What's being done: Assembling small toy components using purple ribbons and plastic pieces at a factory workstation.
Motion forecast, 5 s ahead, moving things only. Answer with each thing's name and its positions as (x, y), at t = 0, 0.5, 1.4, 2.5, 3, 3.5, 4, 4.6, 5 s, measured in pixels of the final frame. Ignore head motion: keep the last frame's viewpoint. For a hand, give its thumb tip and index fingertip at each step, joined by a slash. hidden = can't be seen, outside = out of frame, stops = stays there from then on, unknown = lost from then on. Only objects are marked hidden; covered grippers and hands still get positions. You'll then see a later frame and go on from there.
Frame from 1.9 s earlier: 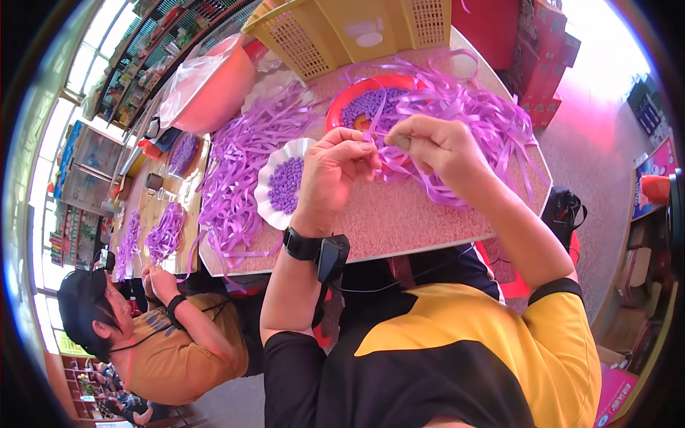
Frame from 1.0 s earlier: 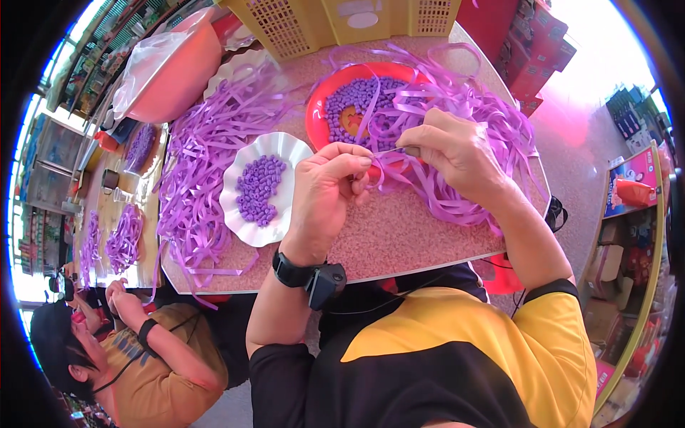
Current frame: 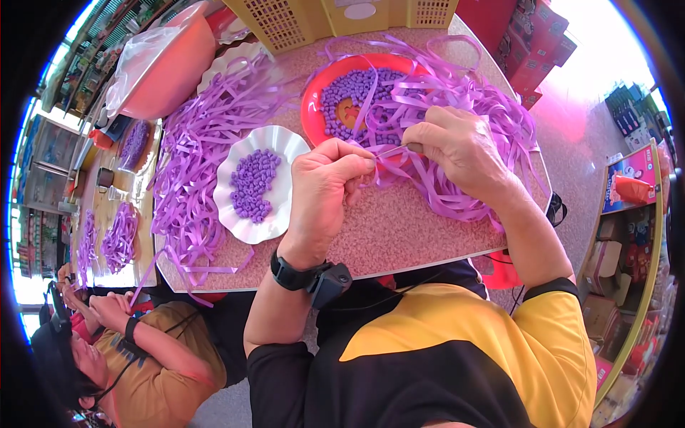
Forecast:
purple ribbon with bead: (385, 154) (386, 150) (402, 161) (375, 124) (110, 114) hidden hidden hidden hidden
purple satin ribbon: hidden hidden hidden hidden (449, 93) (430, 90) (429, 105) (418, 108) (417, 112)
left hand: (367, 160)/(367, 158) (362, 154)/(361, 154) (398, 171)/(396, 166) (342, 131)/(354, 137) (79, 98)/(79, 102) (306, 128)/(306, 119) (331, 126)/(331, 119) (331, 119)/(327, 114) (329, 124)/(324, 119)
right hand: (418, 149)/(414, 139) (425, 144)/(419, 125) (417, 162)/(416, 154) (466, 134)/(458, 139) (466, 77)/(457, 78) (453, 95)/(441, 84) (448, 100)/(442, 93) (439, 108)/(435, 99) (436, 111)/(431, 102)

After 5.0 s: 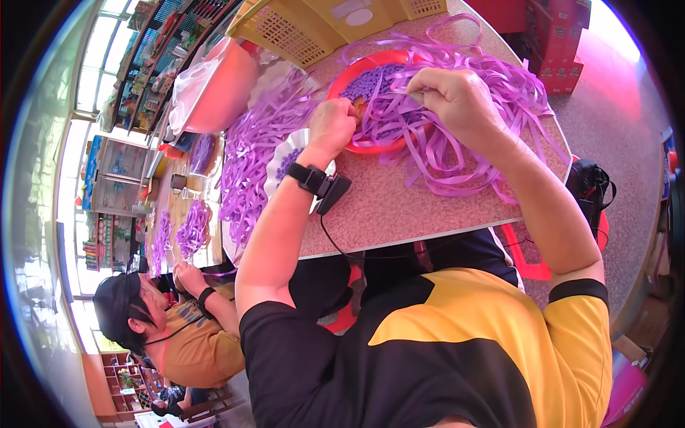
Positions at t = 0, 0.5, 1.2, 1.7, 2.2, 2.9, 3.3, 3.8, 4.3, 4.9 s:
purple satin ribbon: (406, 98) (403, 102) (402, 129) (403, 134) (401, 136) (398, 140) (400, 147) (406, 136) (404, 141) (406, 142)
small purple bead: hidden hidden (378, 115) (386, 120) (387, 122) (383, 130) (389, 135) (340, 167) (310, 188) hidden
left hand: (354, 121)/(350, 117) (351, 116)/(349, 114) (363, 112)/(375, 107) (374, 123)/(382, 114) (380, 130)/(381, 121) (383, 140)/(377, 129) (390, 146)/(382, 133) (352, 165)/(350, 156) (306, 193)/(306, 187) (312, 188)/(312, 183)
right hand: (423, 94)/(416, 87) (420, 98)/(414, 90) (412, 115)/(400, 107) (414, 120)/(402, 114) (420, 125)/(403, 120) (407, 130)/(402, 127) (407, 135)/(400, 132) (415, 117)/(407, 112) (409, 126)/(404, 123) (412, 126)/(403, 124)

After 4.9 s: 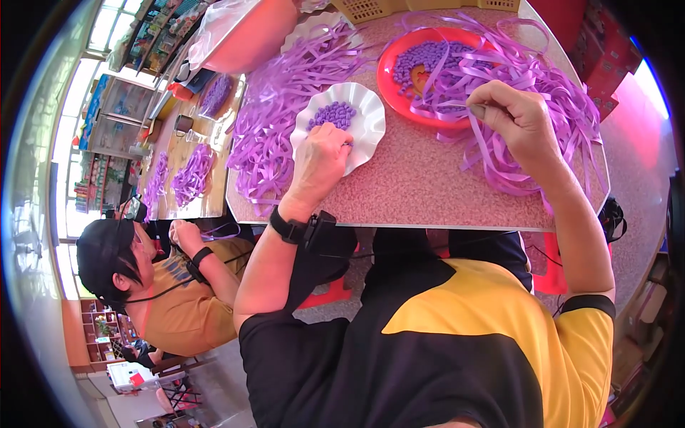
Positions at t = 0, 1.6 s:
purple satin ribbon: (474, 124) (455, 100)
left hand: (345, 148)/(347, 143) (425, 85)/(432, 76)
right hand: (483, 110)/(476, 105) (467, 91)/(452, 81)

